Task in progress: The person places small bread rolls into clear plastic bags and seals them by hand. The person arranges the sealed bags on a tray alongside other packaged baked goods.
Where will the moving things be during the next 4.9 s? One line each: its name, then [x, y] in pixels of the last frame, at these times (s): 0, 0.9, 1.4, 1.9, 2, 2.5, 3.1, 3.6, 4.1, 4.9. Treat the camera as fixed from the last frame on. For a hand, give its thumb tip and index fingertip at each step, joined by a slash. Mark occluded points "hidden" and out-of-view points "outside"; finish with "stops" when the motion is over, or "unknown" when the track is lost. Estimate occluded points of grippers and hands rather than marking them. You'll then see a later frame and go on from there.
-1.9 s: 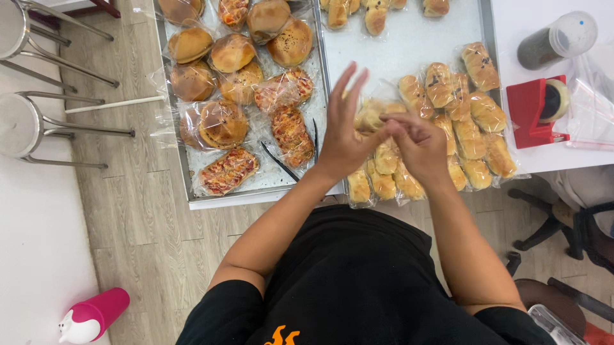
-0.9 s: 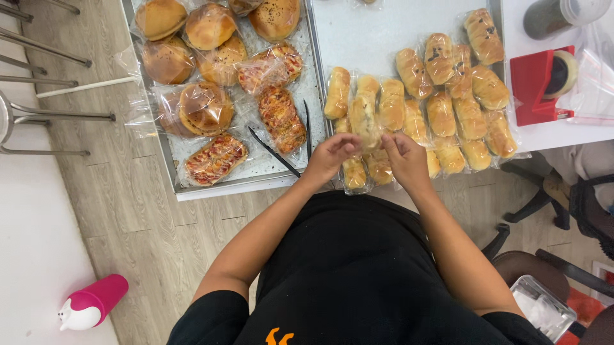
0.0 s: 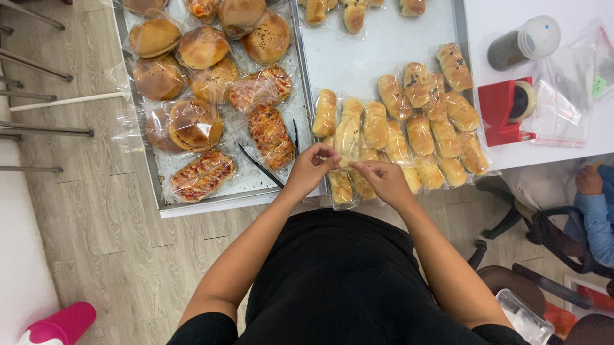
bagged bread roll with dark specks: [347, 141] [349, 151] [342, 153] [382, 100] [404, 72] [426, 59] stops
bagged bread roll with dark specks: [413, 6] [413, 6] [413, 6] [413, 6] [413, 6] [413, 6] outside [467, 136] [387, 156] [372, 180]
left hand: [341, 155]/[337, 154] [339, 159]/[337, 158] [343, 153]/[330, 142] [383, 108]/[392, 73] [407, 81]/[425, 51] [430, 4]/[435, 1] [435, 11]/outside [447, 161]/[459, 125] [409, 97]/[432, 75] [369, 151]/[384, 132]
right hand: [352, 161]/[351, 166] [362, 163]/[369, 153] [356, 155]/[355, 150] [422, 131]/[415, 130] [440, 136]/[437, 161] [475, 145]/[499, 158] [503, 124]/[491, 128] [488, 92]/[482, 94] [407, 129]/[413, 114] [397, 132]/[388, 134]

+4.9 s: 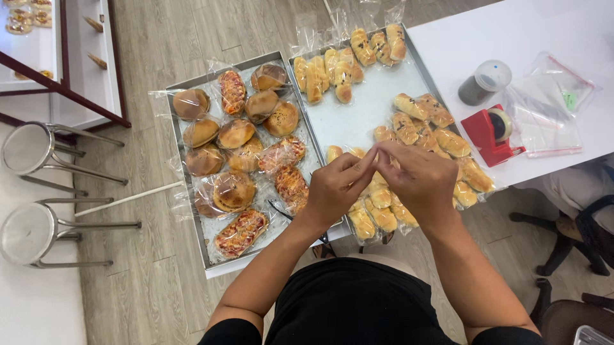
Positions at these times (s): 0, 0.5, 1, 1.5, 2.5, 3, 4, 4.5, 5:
bagged bread roll with dark specks: [376, 184] [355, 201] [362, 158] [377, 174] [365, 142] [366, 191] [371, 199] [380, 191] [404, 199]
left hand: [370, 166]/[376, 148] [359, 181]/[354, 159] [381, 165]/[383, 150] [375, 166]/[374, 159] [367, 122]/[368, 118] [357, 204]/[359, 202] [364, 216]/[355, 212] [367, 206]/[367, 198] [400, 200]/[399, 191]
right hand: [385, 147]/[378, 148] [450, 153]/[454, 154] [357, 185]/[364, 165] [384, 168]/[376, 158] [388, 135]/[388, 130] [378, 208]/[380, 211] [394, 220]/[394, 215] [424, 196]/[418, 211] [429, 194]/[434, 207]

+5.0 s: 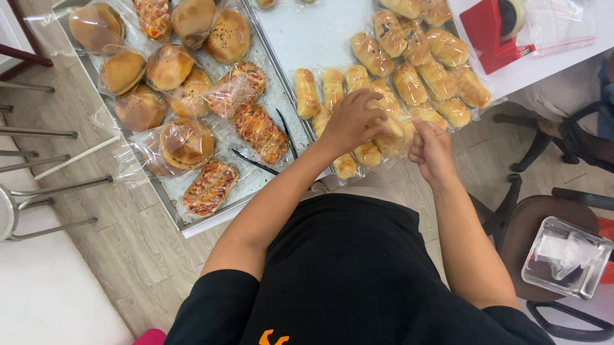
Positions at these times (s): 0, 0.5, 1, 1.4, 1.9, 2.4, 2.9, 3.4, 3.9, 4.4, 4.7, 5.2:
bagged bread roll with dark specks: [388, 129] [389, 113] [388, 108] [385, 113] [379, 115] [379, 117] [393, 38] [422, 37] [399, 71] [381, 97] [404, 101] [408, 89]
left hand: [384, 130]/[382, 120] [389, 107]/[388, 105] [383, 106]/[381, 99] [382, 114]/[377, 92] [366, 127]/[374, 91] [369, 125]/[372, 98] [398, 37]/[382, 27] [444, 51]/[419, 34] [391, 31]/[375, 10] [377, 46]/[382, 39] [451, 73]/[454, 58] [463, 32]/[469, 22]
right hand: [417, 120]/[422, 136] [449, 129]/[458, 138] [432, 97]/[437, 107] [384, 99]/[388, 98] [381, 104]/[388, 104] [452, 105]/[457, 123] [456, 76]/[461, 95] [430, 58]/[447, 50] [399, 96]/[424, 85] [373, 120]/[400, 122] [458, 95]/[444, 117] [449, 36]/[458, 29]

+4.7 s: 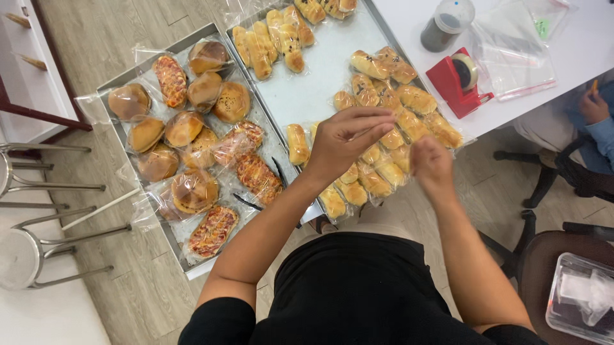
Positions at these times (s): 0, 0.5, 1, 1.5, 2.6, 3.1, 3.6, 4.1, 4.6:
bagged bread roll with dark specks: [366, 149] [374, 138] [376, 140] [371, 139] [368, 150] [370, 152] [374, 145] [381, 142] [381, 142]
left hand: [390, 126]/[390, 115] [394, 96]/[399, 89] [400, 154]/[402, 148] [390, 159]/[366, 143] [357, 154]/[358, 159] [361, 158]/[354, 154] [379, 138]/[384, 125] [473, 92]/[464, 103] [476, 92]/[468, 102]
right hand: [418, 141]/[412, 160] [398, 97]/[406, 91] [407, 162]/[409, 148] [388, 133]/[390, 140] [379, 155]/[380, 169] [384, 160]/[402, 172] [479, 107]/[493, 121] [528, 81]/[530, 83] [482, 119]/[487, 98]

